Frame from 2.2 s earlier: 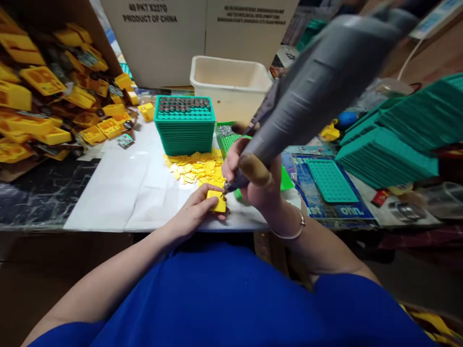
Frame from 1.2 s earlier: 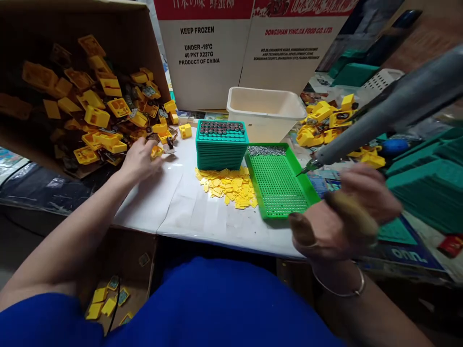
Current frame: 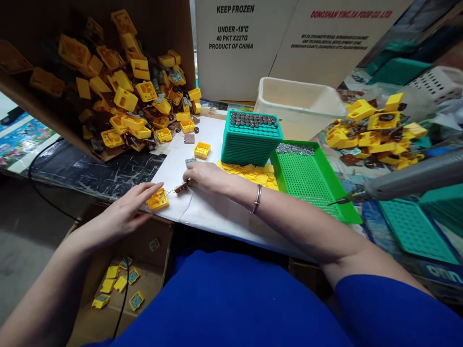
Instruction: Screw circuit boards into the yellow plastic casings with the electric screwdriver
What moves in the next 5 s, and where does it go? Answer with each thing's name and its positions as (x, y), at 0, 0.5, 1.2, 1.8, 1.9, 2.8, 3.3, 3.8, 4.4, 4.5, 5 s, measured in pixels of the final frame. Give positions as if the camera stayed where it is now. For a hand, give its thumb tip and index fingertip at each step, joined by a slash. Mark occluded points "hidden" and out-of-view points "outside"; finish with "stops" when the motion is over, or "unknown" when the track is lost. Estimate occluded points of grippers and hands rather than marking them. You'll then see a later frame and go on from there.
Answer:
yellow plastic casing: (157, 200) (194, 183) (227, 210) (256, 216) (258, 216) (255, 227) (259, 208) (254, 203) (254, 211) stops
small circuit board with wired speaker: (181, 188) (203, 198) (235, 212) (261, 198) (264, 199) (281, 212) (296, 224) (272, 228) (256, 213) stops
left hand: (157, 210)/(164, 186) (198, 186)/(199, 186) (225, 210)/(228, 209) (266, 231)/(256, 206) (269, 231)/(259, 206) (260, 232)/(261, 216) (270, 218)/(266, 199) (264, 208)/(258, 194) (251, 210)/(264, 199) (255, 212)/(266, 200) (254, 212)/(260, 200)
right hand: (189, 180)/(186, 182) (220, 161)/(216, 166) (252, 217)/(250, 218) (260, 221)/(256, 220) (259, 220)/(257, 219) (274, 218)/(267, 209) (271, 227)/(274, 210) (271, 235)/(267, 227) (257, 214)/(244, 202) (258, 211)/(244, 200) (252, 209)/(254, 207)

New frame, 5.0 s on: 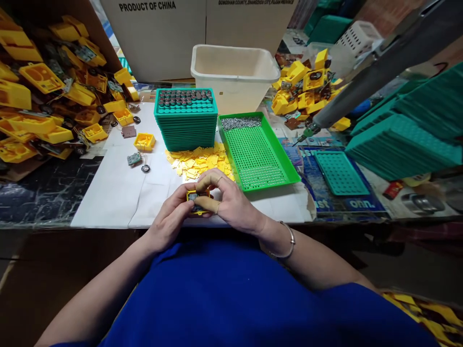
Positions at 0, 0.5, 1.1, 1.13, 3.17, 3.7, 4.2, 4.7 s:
grey electric screwdriver: (376, 75) (371, 41) (325, 79) (324, 79) (425, 69) (382, 57) stops
yellow plastic casing: (198, 201) (213, 198) (216, 195) (216, 195) (192, 193) (164, 197) (184, 207) (186, 204)
small circuit board with wired speaker: (197, 202) (213, 198) (216, 195) (216, 195) (189, 192) hidden hidden hidden
left hand: (196, 203)/(203, 188) (212, 197)/(217, 186) (216, 193)/(219, 185) (216, 193)/(219, 185) (200, 193)/(197, 185) (163, 187)/(176, 184) (182, 202)/(189, 193) (182, 203)/(185, 184)
right hand: (192, 200)/(195, 197) (365, 83)/(294, 113) (266, 120)/(259, 124) (266, 120)/(259, 125) (242, 159)/(233, 146) (181, 105)/(175, 107) (176, 95)/(169, 103) (179, 76)/(170, 85)

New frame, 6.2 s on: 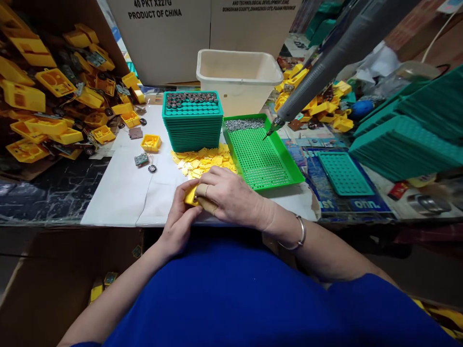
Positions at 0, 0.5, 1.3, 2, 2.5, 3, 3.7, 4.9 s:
grey electric screwdriver: (336, 56) (336, 56) (336, 56) (336, 56) (336, 56) (334, 70) (330, 85) hidden
yellow plastic casing: (192, 196) (189, 207) (194, 200) (207, 195) (210, 201) (223, 200) (228, 197) (227, 194)
left hand: (201, 206)/(198, 183) (190, 201)/(194, 192) (194, 194)/(195, 187) (213, 199)/(213, 184) (212, 207)/(219, 196) (235, 198)/(227, 193) (242, 190)/(233, 191) (231, 190)/(232, 184)
right hand: (196, 199)/(198, 200) (198, 172)/(196, 174) (205, 197)/(213, 190) (212, 194)/(211, 191) (209, 199)/(211, 192) unknown

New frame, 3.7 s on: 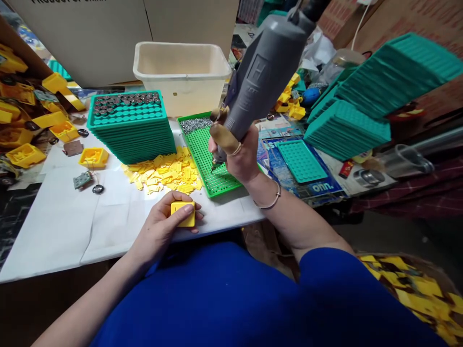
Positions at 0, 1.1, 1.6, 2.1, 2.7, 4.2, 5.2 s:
grey electric screwdriver: (259, 85) hidden hidden (292, 124) stops
yellow plastic casing: (94, 157) (94, 157) (94, 157) (94, 157) (84, 183) (160, 223) (150, 240)
left hand: (197, 205)/(191, 205) (188, 205)/(191, 196) (184, 210)/(186, 203) (31, 198)/(47, 194) (82, 190)/(76, 192) (173, 233)/(165, 211) (150, 245)/(161, 221)

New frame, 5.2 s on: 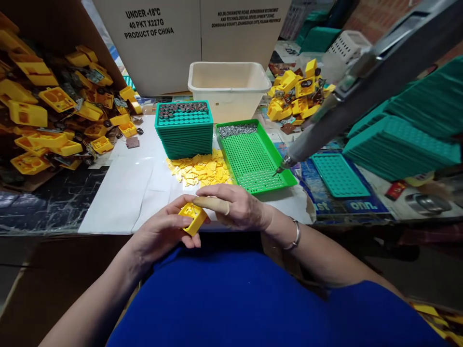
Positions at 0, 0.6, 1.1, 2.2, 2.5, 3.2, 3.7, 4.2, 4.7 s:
grey electric screwdriver: (365, 89) (365, 89) (365, 89) (365, 89) (365, 89) (365, 89) (334, 63) (315, 97) (337, 84)
yellow plastic casing: (192, 218) (190, 205) (183, 201) (193, 206) (192, 203) (204, 202) (219, 200) stops
small circuit board with wired speaker: hidden (210, 206) (193, 208) (190, 209) (188, 204) (203, 201) (223, 198) stops
left hand: (195, 220)/(201, 205) (200, 207)/(195, 195) (191, 203)/(192, 190) (194, 207)/(200, 193) (189, 206)/(197, 188) (201, 202)/(207, 190) (217, 199)/(221, 191) stops
right hand: (209, 213)/(192, 203) (202, 208)/(192, 195) (199, 217)/(188, 202) (200, 211)/(193, 204) (194, 203)/(189, 198) unknown

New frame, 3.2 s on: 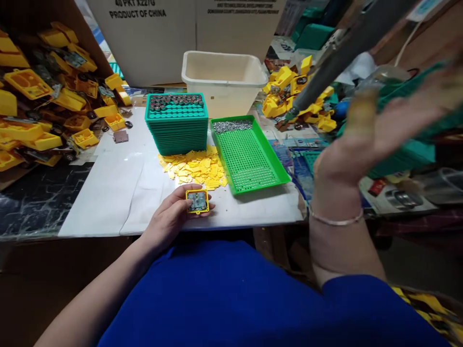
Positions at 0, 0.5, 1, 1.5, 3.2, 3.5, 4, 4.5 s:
grey electric screwdriver: (347, 53) (332, 58) (311, 95) (339, 79) (361, 51) stops
yellow plastic casing: (198, 201) (212, 200) (212, 199) (212, 198) (178, 200) (156, 204) (175, 208) (173, 202)
small circuit board with wired speaker: (198, 201) (212, 200) (212, 199) (212, 198) (174, 198) hidden hidden hidden
left hand: (195, 201)/(200, 189) (211, 198)/(216, 189) (212, 198)/(216, 189) (213, 198)/(216, 188) (185, 197)/(184, 188) (161, 196)/(165, 189) (174, 207)/(179, 194) (180, 210)/(171, 186)

